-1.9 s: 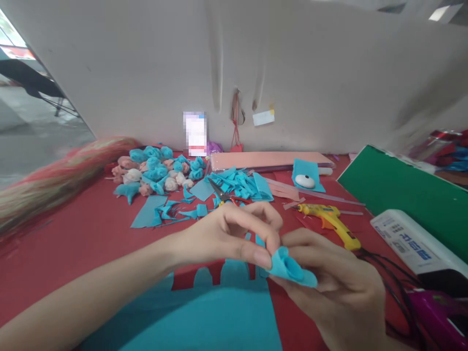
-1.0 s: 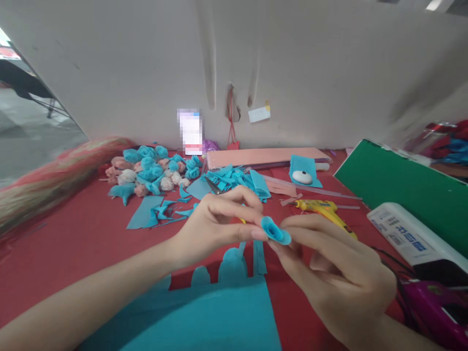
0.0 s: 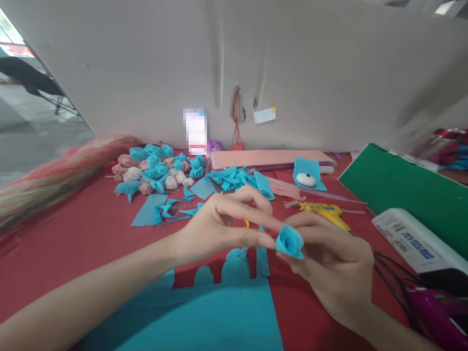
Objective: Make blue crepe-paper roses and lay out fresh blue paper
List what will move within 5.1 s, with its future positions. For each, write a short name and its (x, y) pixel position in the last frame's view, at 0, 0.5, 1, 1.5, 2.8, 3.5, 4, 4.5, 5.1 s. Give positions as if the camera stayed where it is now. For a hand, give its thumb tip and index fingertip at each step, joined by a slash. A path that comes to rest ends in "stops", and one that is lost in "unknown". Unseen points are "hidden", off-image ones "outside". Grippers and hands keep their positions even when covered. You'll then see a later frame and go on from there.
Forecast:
blue crepe-paper rosebud: (290, 242) (293, 260) (291, 275) (291, 242) (283, 219) (285, 226) (291, 250) (288, 253) (278, 221)
left hand: (276, 246)/(295, 233) (281, 258)/(303, 251) (273, 263)/(290, 269) (277, 251)/(293, 247) (274, 232)/(283, 233) (274, 238)/(285, 239) (274, 245)/(285, 249) (274, 258)/(295, 249) (271, 240)/(284, 233)
right hand: (277, 249)/(279, 252) (284, 248)/(284, 252) (277, 254)/(275, 259) (276, 250)/(281, 253) (272, 237)/(273, 233) (268, 245)/(272, 243) (281, 242)/(277, 256) (275, 248)/(267, 260) (266, 240)/(264, 249)

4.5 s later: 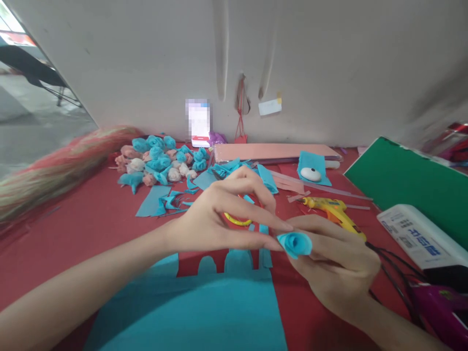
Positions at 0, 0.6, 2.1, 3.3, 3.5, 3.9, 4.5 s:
blue crepe-paper rosebud: (295, 244) (285, 212) (285, 206) (235, 330) (234, 330) (236, 329) (231, 263)
blue crepe-paper petal: (207, 266) (207, 266) (207, 266) (207, 266) (204, 269) (208, 270) (204, 255)
left hand: (280, 248)/(303, 240) (277, 231)/(291, 224) (279, 219)/(277, 223) (204, 268)/(214, 273) (206, 269)/(219, 264) (210, 264)/(216, 270) (205, 242)/(212, 248)
right hand: (280, 239)/(274, 250) (271, 231)/(269, 239) (281, 223)/(285, 244) (254, 329)/(242, 346) (256, 329)/(244, 348) (258, 326)/(245, 348) (237, 278)/(238, 293)

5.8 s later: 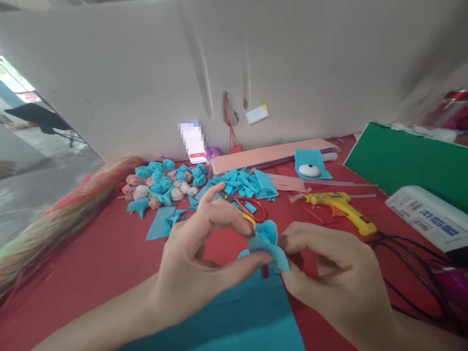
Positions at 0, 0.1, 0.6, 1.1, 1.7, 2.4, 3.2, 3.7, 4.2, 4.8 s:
blue crepe-paper rosebud: (266, 233) (267, 234) (264, 229) (261, 230) (259, 229) (279, 236) (276, 244) (277, 285) stops
left hand: (267, 251)/(249, 236) (268, 251)/(251, 237) (265, 247)/(259, 236) (262, 243)/(260, 227) (260, 246)/(257, 229) (271, 260)/(266, 242) (264, 255)/(266, 264) (265, 269)/(266, 276) (266, 272)/(266, 272) (264, 273)/(263, 270)
right hand: (280, 255)/(286, 274) (282, 258)/(285, 276) (285, 258)/(293, 273) (281, 256)/(283, 271) (266, 262)/(274, 272) (288, 264)/(283, 277) (278, 257)/(272, 266) (279, 268)/(287, 273) (279, 275)/(280, 269) (275, 299)/(273, 268)

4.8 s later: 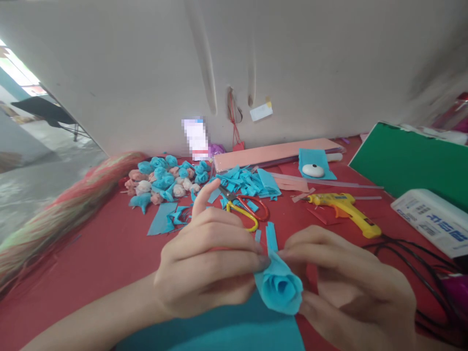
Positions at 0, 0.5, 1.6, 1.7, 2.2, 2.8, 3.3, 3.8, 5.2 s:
blue crepe-paper rosebud: (282, 287) (282, 280) (284, 239) (286, 238) (286, 240) (282, 234) (280, 241) (284, 243) (276, 226)
blue crepe-paper petal: (279, 304) (279, 297) (283, 258) (285, 257) (283, 259) (275, 255) (281, 252) (282, 255) (282, 245)
left hand: (268, 273)/(267, 270) (266, 265)/(267, 268) (264, 250)/(276, 247) (272, 258)/(282, 245) (273, 255)/(280, 264) (270, 249)/(285, 250) (259, 241)/(271, 243) (263, 243)/(272, 251) (260, 238)/(268, 245)
right hand: (279, 300)/(278, 268) (272, 276)/(270, 268) (272, 261)/(271, 268) (272, 260)/(273, 263) (272, 254)/(274, 266) (272, 246)/(279, 250) (273, 249)/(277, 216) (268, 258)/(278, 267) (277, 255)/(272, 275)

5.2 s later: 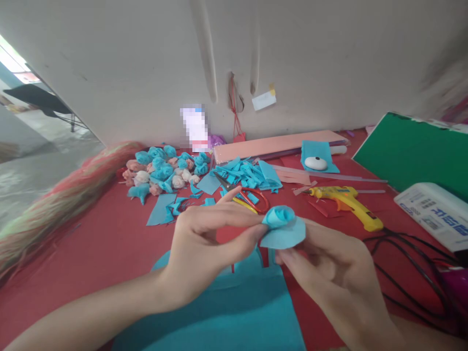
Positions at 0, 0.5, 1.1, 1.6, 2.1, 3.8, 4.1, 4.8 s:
blue crepe-paper rosebud: (279, 216) (278, 215) (282, 220) (284, 220) (284, 222) (279, 230) (286, 235) (285, 237)
left hand: (261, 229)/(270, 236) (267, 228)/(275, 233) (269, 233)/(280, 236) (266, 239)/(284, 236) (262, 238)/(282, 241) (254, 229)/(267, 239) (262, 241)/(282, 262) (262, 241)/(271, 249)
right hand: (279, 246)/(274, 266) (287, 231)/(270, 233) (280, 226)/(276, 236) (280, 230)/(279, 233) (278, 226)/(274, 233) (275, 237)/(272, 223) (281, 235)/(274, 233) (276, 240)/(270, 241)

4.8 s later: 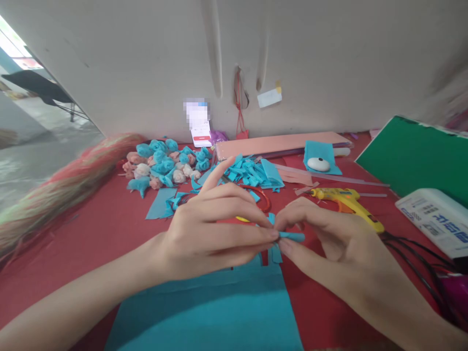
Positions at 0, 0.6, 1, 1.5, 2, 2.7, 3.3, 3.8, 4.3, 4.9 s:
blue crepe-paper rosebud: (291, 236) (288, 234) (287, 235) (291, 232) (294, 264) (292, 298) (293, 295) (298, 273) (297, 230) (291, 213)
left hand: (267, 239)/(276, 248) (264, 230)/(278, 234) (265, 228)/(276, 226) (269, 226)/(272, 226) (277, 243)/(280, 241) (266, 278)/(277, 268) (269, 269)/(274, 269) (275, 255)/(279, 254) (276, 225)/(278, 227) (269, 220)/(273, 222)
right hand: (281, 238)/(275, 239) (282, 233)/(273, 230) (280, 236)/(278, 229) (284, 232)/(282, 229) (276, 246)/(273, 240) (271, 264)/(260, 266) (271, 260)/(267, 264) (267, 257)/(274, 255) (267, 233)/(277, 221) (273, 224)/(280, 222)

